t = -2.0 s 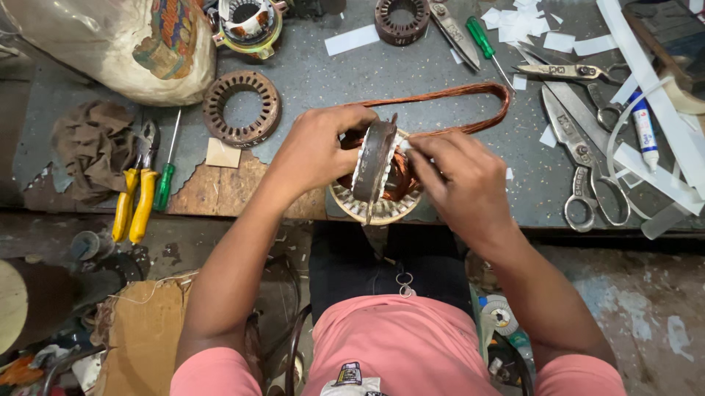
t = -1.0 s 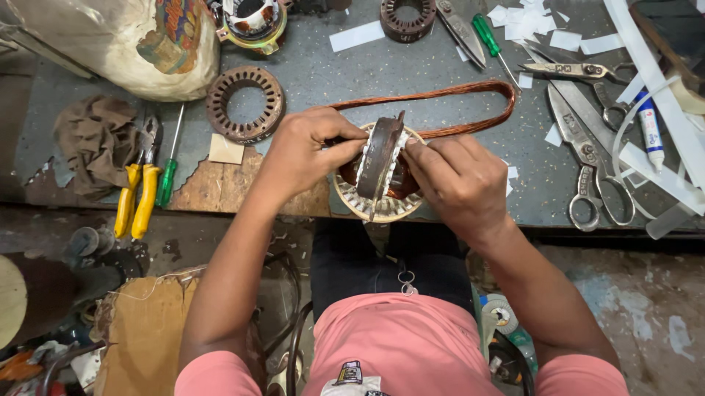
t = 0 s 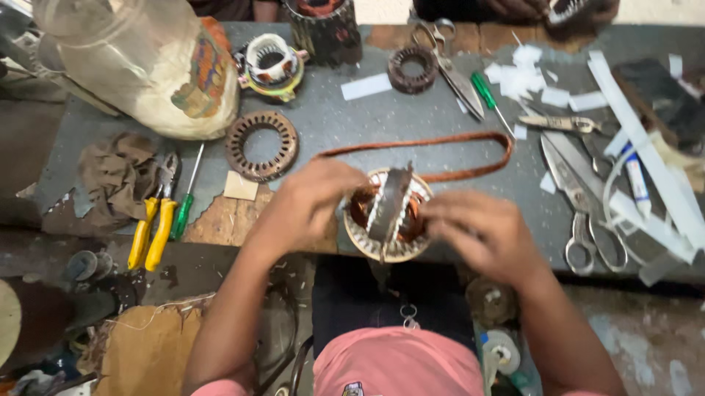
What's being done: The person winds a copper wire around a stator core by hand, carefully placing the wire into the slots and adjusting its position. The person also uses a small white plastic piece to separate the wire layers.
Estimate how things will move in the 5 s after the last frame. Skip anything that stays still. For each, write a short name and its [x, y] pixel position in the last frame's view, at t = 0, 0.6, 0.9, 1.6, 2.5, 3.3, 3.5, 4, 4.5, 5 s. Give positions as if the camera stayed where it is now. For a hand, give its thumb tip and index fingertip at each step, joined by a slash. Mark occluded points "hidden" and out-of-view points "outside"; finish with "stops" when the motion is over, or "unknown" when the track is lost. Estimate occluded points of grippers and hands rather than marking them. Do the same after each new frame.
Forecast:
left hand: [342, 193]/[364, 180] [358, 223]/[366, 206] [367, 225]/[367, 212] [374, 231]/[379, 215] [369, 235]/[371, 221] [384, 240]/[371, 212] [378, 246]/[366, 217] [383, 243]/[362, 218] [359, 240]/[363, 214] [367, 251]/[364, 222]
right hand: [428, 225]/[424, 205] [415, 257]/[418, 221] [413, 239]/[406, 223] [433, 235]/[439, 200] [568, 215]/[573, 212] [423, 239]/[419, 225] [420, 250]/[414, 228] [398, 254]/[413, 224] [427, 243]/[430, 227] [424, 243]/[421, 229]

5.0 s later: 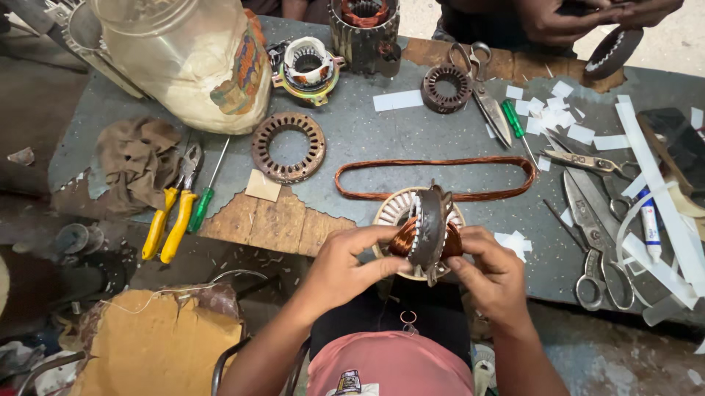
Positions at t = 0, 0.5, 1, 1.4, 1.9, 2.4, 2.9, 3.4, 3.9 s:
stator core with copper windings: [427, 230] [427, 225] [448, 229] [444, 232] [440, 231] [428, 227] [427, 230] stops
left hand: [399, 267]/[398, 237] [419, 238]/[411, 164] [449, 234]/[455, 161] [459, 225]/[463, 189] [405, 233]/[387, 179] [413, 265]/[397, 210] [408, 269]/[397, 230] [404, 263]/[399, 242] [403, 263]/[400, 247]
right hand: [452, 263]/[451, 248] [476, 210]/[469, 176] [457, 213]/[456, 169] [455, 217]/[444, 181] [460, 208]/[439, 191] [440, 271]/[449, 249] [445, 260]/[451, 249] stops

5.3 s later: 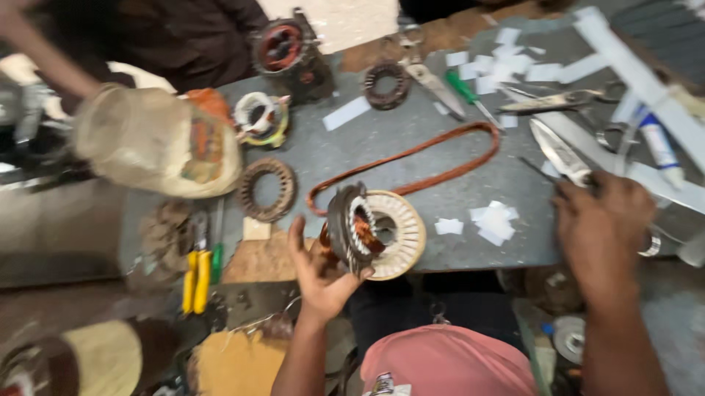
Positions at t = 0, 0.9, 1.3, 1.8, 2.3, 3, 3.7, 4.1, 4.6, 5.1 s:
stator core with copper windings: [350, 229] [346, 232] [348, 232] [362, 239] [377, 244] [404, 231] [423, 228] [313, 280] stops
long copper wire coil: [405, 168] [405, 168] [405, 168] [405, 168] [405, 168] [412, 177] [281, 169] [269, 184] [293, 180] [283, 167]
round cream plastic holder: [382, 234] [382, 234] [382, 234] [382, 234] [386, 242] [386, 243] [354, 264] stops
thin dark metal rod: [542, 174] [399, 232] [399, 232] [391, 234] hidden hidden hidden hidden hidden hidden
left hand: [365, 273]/[297, 216] [321, 255]/[313, 190] [321, 258]/[317, 193] [355, 269]/[335, 197] [293, 162]/[307, 157] [392, 175]/[396, 174] [276, 191]/[289, 163] [267, 217]/[279, 184] [237, 287]/[235, 236] [258, 272]/[269, 222]
right hand: [558, 200]/[561, 187] [437, 237]/[437, 228] [437, 239]/[437, 229] [399, 246]/[399, 234] [412, 255]/[406, 228] [421, 247]/[414, 228] [436, 246]/[431, 235] [388, 195]/[384, 171] [321, 46]/[290, 53] outside

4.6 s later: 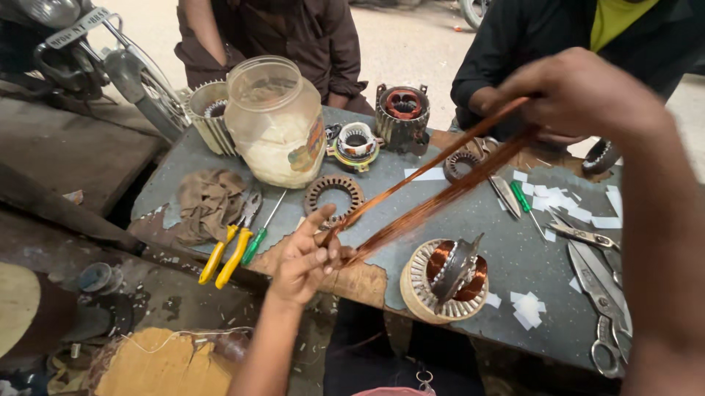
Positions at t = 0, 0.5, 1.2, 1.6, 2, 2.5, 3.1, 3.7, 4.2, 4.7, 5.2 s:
stator core with copper windings: [456, 272] [456, 272] [456, 272] [456, 272] [456, 272] [456, 272] [456, 272] [456, 272] [456, 272] [456, 272] [474, 254]
long copper wire coil: [430, 185] [466, 170] [377, 202] [423, 168] [415, 166] [424, 144] [360, 159] [374, 171] [373, 172] [333, 191] [365, 202]
left hand: [322, 251]/[331, 205] [347, 247]/[366, 210] [430, 174]/[438, 164] [351, 254]/[361, 248] [354, 246]/[361, 250] [310, 329]/[318, 326] [440, 198]/[384, 109] [461, 178]/[461, 115] [472, 190]/[483, 131] [402, 214]/[414, 181] [424, 261]/[441, 230]
right hand: [518, 107]/[490, 98] [589, 15]/[558, 30] [407, 117]/[385, 112] [493, 41]/[472, 40] [488, 11]/[472, 25] outside/[547, 38] [461, 61]/[419, 80] [541, 111]/[508, 83] [494, 186]/[495, 165] [547, 251]/[547, 242] [468, 273]/[465, 251]

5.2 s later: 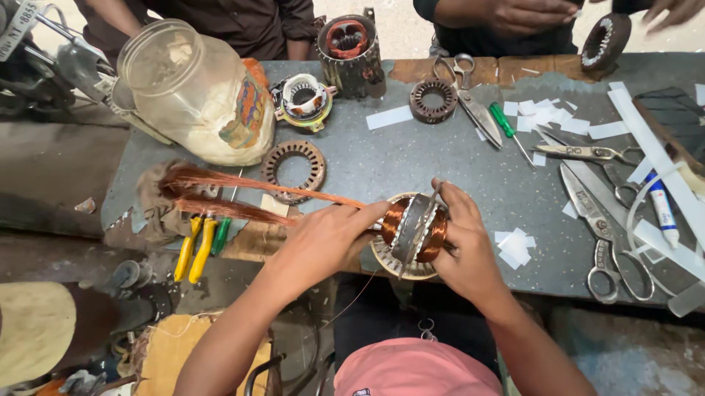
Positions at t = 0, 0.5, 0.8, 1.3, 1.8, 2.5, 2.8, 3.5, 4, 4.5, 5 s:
stator core with copper windings: [415, 229] [418, 228] [416, 230] [411, 229] [393, 230] [377, 229] [388, 229] [382, 232] [384, 232] [383, 231] [430, 215]
long copper wire coil: [270, 202] [267, 204] [295, 207] [374, 219] [383, 227] [394, 229] [396, 226] [396, 232] [397, 232] [388, 242] [414, 225]
small white plastic piece: hidden hidden hidden hidden hidden hidden hidden hidden hidden [469, 243] [477, 275]
left hand: [372, 241]/[384, 204] [360, 241]/[380, 211] [354, 242]/[367, 194] [352, 234]/[370, 219] [358, 241]/[374, 231] [331, 239]/[341, 232] [339, 236]/[354, 226] [330, 241]/[352, 219] [333, 243]/[346, 227] [324, 248]/[329, 242] [354, 257]/[355, 242]
right hand: [426, 243]/[419, 220] [423, 245]/[416, 219] [430, 245]/[426, 220] [493, 241]/[488, 235] [497, 257]/[487, 256] [415, 258]/[417, 249] [413, 264]/[414, 250] [412, 258]/[417, 254] [408, 260]/[413, 248] [407, 311]/[415, 295] [470, 303]/[477, 282]

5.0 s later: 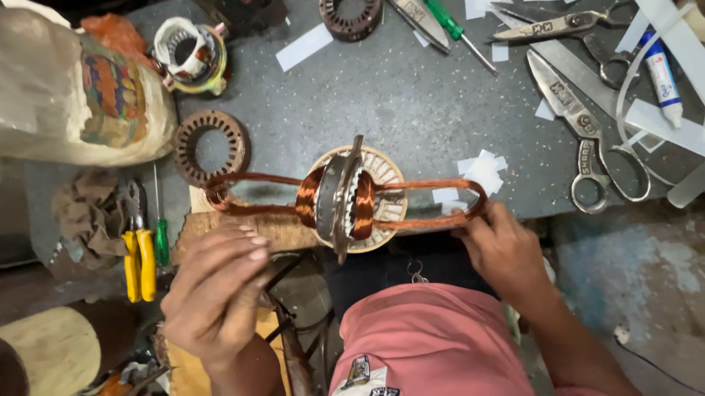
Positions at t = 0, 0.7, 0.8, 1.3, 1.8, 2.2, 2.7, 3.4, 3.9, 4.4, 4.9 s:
long copper wire coil: [346, 200] [346, 200] [346, 200] [346, 200] [346, 200] [346, 192] [349, 188] [350, 188] [347, 196] [398, 190] [482, 194]
small white plastic piece: [454, 207] [365, 235] [363, 231] [355, 233] [398, 211] hidden hidden hidden hidden hidden hidden
left hand: [274, 260]/[261, 248] [344, 238]/[345, 208] [356, 246]/[353, 207] [346, 243]/[345, 210] [290, 232]/[290, 219] [305, 219]/[303, 205] [296, 220]/[280, 219] [287, 221]/[296, 212] [310, 187]/[319, 159] [254, 188]/[254, 170] [315, 183]/[313, 174]
right hand: [456, 234]/[459, 210] [381, 243]/[384, 210] [382, 231]/[385, 201] [376, 232]/[374, 204] [422, 211]/[426, 206] [392, 219]/[391, 209] [379, 215]/[382, 205] [394, 236]/[371, 208] [438, 191]/[434, 163] [549, 181]/[538, 167] [627, 181]/[624, 175]

